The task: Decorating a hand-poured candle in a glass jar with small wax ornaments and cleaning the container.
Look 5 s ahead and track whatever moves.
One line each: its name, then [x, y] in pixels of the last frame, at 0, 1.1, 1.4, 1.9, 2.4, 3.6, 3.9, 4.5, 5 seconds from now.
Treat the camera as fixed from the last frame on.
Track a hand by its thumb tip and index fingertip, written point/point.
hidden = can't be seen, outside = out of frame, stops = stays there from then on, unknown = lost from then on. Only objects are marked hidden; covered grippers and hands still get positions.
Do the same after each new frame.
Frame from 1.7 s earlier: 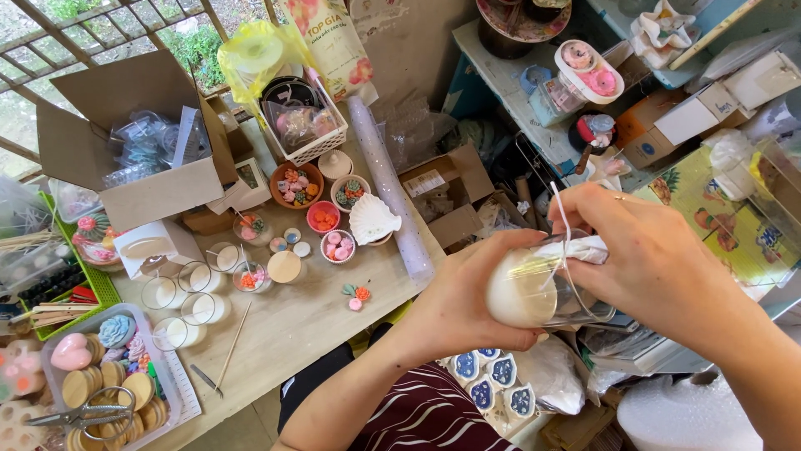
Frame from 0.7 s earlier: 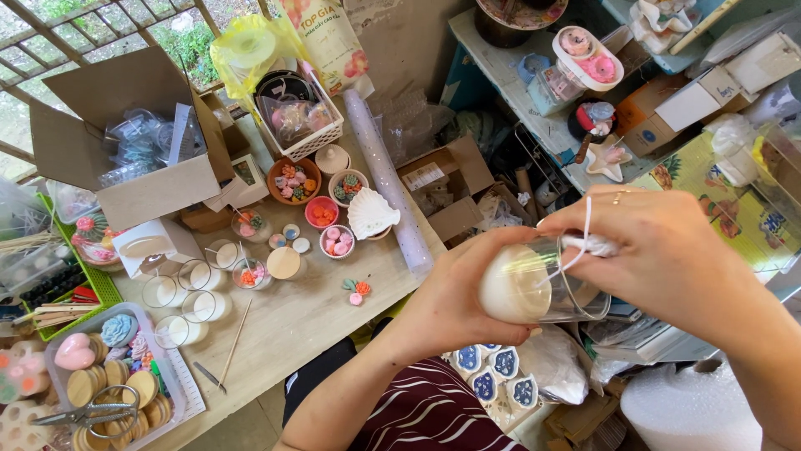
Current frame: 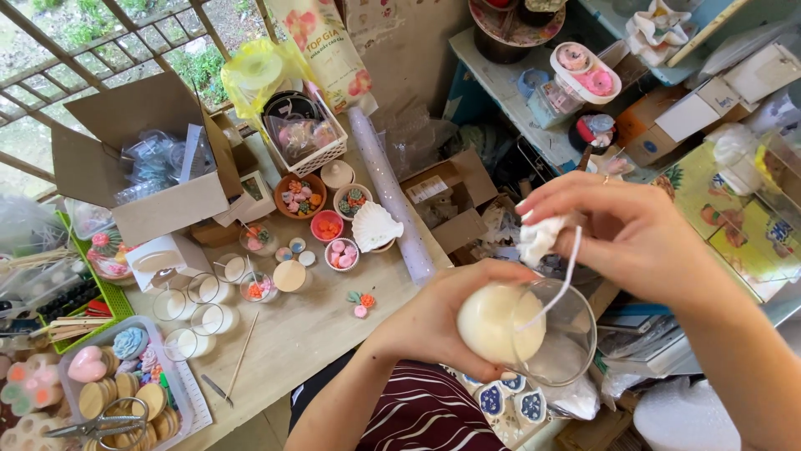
glass jar candle with long wick: [526, 328] [498, 314] [484, 308] [442, 317] [394, 325] [365, 310] [365, 320] [364, 292] [366, 328]
crumpled white tissue: [542, 238] [548, 240] [544, 264] [464, 259] [415, 274] [362, 259] [363, 274] [405, 289] [375, 290]
left hand: [500, 372]/[521, 281] [490, 357]/[495, 266] [477, 351]/[479, 263] [433, 358]/[435, 269] [377, 367]/[398, 278] [346, 358]/[366, 263] [338, 370]/[374, 279] [375, 300]/[324, 263] [346, 375]/[369, 294]
right hand: [557, 247]/[542, 221] [595, 234]/[598, 200] [575, 248]/[573, 241] [470, 289]/[480, 252] [423, 298]/[415, 275] [396, 279]/[367, 242] [383, 294]/[361, 267] [389, 276]/[402, 291] [385, 296]/[381, 280]

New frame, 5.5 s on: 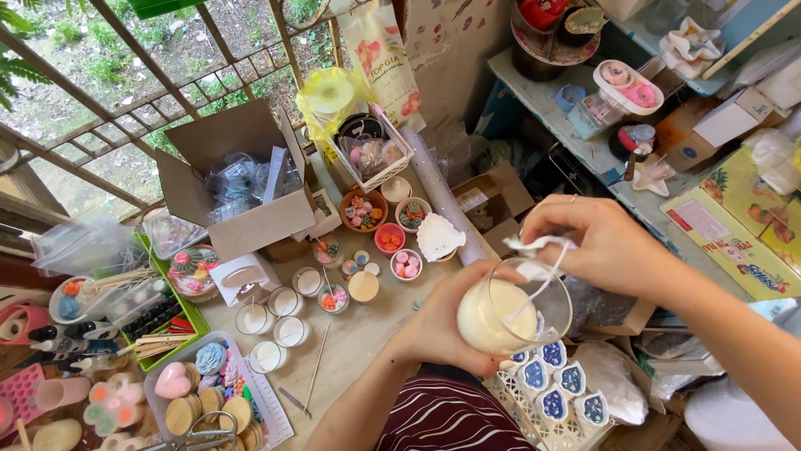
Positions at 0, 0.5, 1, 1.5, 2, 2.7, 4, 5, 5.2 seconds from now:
glass jar candle with long wick: [511, 311] [521, 370] [513, 353] [521, 360] [526, 334] [514, 325] [532, 294] stops
crumpled white tissue: [531, 257] [573, 236] [547, 234] [542, 309] [534, 292] [618, 230] [562, 286] [597, 302] [628, 318]
left hand: [496, 360]/[516, 279] [489, 422]/[522, 339] [479, 401]/[499, 316] [483, 408]/[520, 297] [502, 382]/[518, 296] [499, 371]/[498, 276] [523, 344]/[508, 273] [547, 334]/[502, 277] [546, 330]/[500, 283]
right hand: [537, 256]/[531, 244] [581, 236]/[580, 218] [585, 251]/[560, 228] [579, 304]/[561, 305] [532, 311]/[521, 293] [647, 223]/[629, 189] [615, 296]/[563, 288] [612, 298]/[567, 306] [617, 299]/[583, 309]

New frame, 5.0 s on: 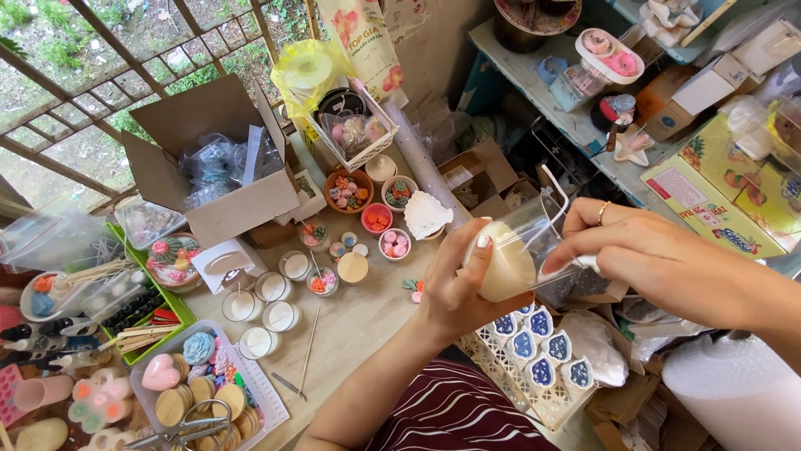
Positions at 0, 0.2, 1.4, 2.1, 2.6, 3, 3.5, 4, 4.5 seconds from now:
glass jar candle with long wick: [517, 251] [519, 255] [455, 245] [463, 230] [484, 242] [490, 255] [507, 256] [490, 245] [495, 244]
crumpled white tissue: [584, 263] [614, 277] [637, 172] [550, 193] [500, 185] [498, 206] [511, 200] [512, 210] [517, 196]
left hand: [537, 298]/[492, 241] [536, 294]/[491, 246] [418, 274]/[462, 222] [410, 236]/[477, 213] [441, 259]/[463, 224] [456, 266]/[465, 241] [464, 217]/[545, 270] [432, 230]/[468, 226] [472, 300]/[448, 210]
right hand: [599, 257]/[556, 269] [604, 260]/[571, 271] [690, 218]/[664, 183] [568, 191]/[575, 186] [589, 198]/[552, 214] [517, 221]/[496, 205] [548, 218]/[528, 194] [523, 214]/[517, 195] [532, 206]/[521, 184]

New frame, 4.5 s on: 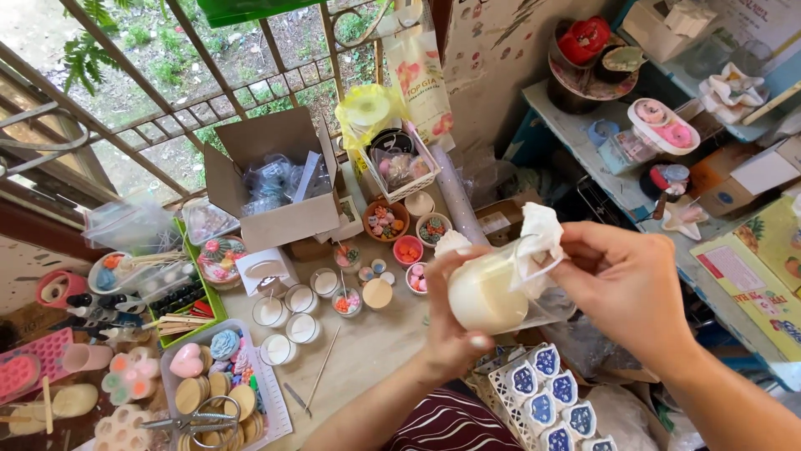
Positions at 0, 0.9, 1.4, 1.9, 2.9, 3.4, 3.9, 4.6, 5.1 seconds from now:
glass jar candle with long wick: [506, 289] [518, 322] [524, 338] [528, 340] [540, 362] [539, 362] [539, 362] [520, 286] [539, 333]
crumpled white tissue: [537, 248] [533, 264] [540, 282] [586, 245] [539, 303] [532, 311] [513, 336] [526, 237] [521, 285]
left hand: [474, 338]/[467, 250] [470, 272]/[537, 328] [472, 302]/[500, 299] [495, 291]/[555, 360] [525, 312]/[562, 376] [524, 293]/[558, 387] [539, 311]/[553, 386] [480, 309]/[484, 254] [520, 281]/[556, 348]
right hand: [551, 259]/[542, 237] [560, 292]/[545, 258] [564, 305]/[556, 277] [619, 231]/[618, 207] [617, 336]/[602, 332] [614, 330]/[537, 291] [546, 340]/[524, 318] [540, 256]/[539, 237] [547, 299]/[529, 270]

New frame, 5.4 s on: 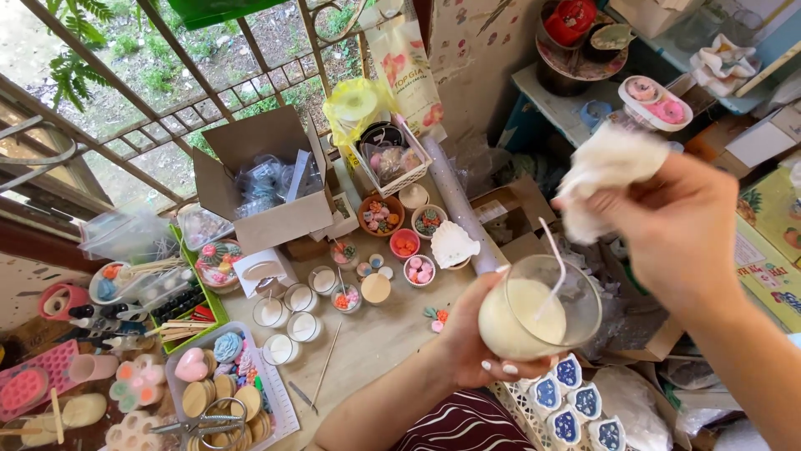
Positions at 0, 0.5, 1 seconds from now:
glass jar candle with long wick: [537, 311] [522, 219] [526, 213]
crumpled white tissue: [605, 175] [635, 233] [602, 273]
left hand: [511, 273]/[558, 339] [467, 233]/[522, 215] [530, 282]/[474, 213]
right hand: [589, 187]/[587, 163] [649, 240]/[637, 211] [598, 261]/[583, 228]

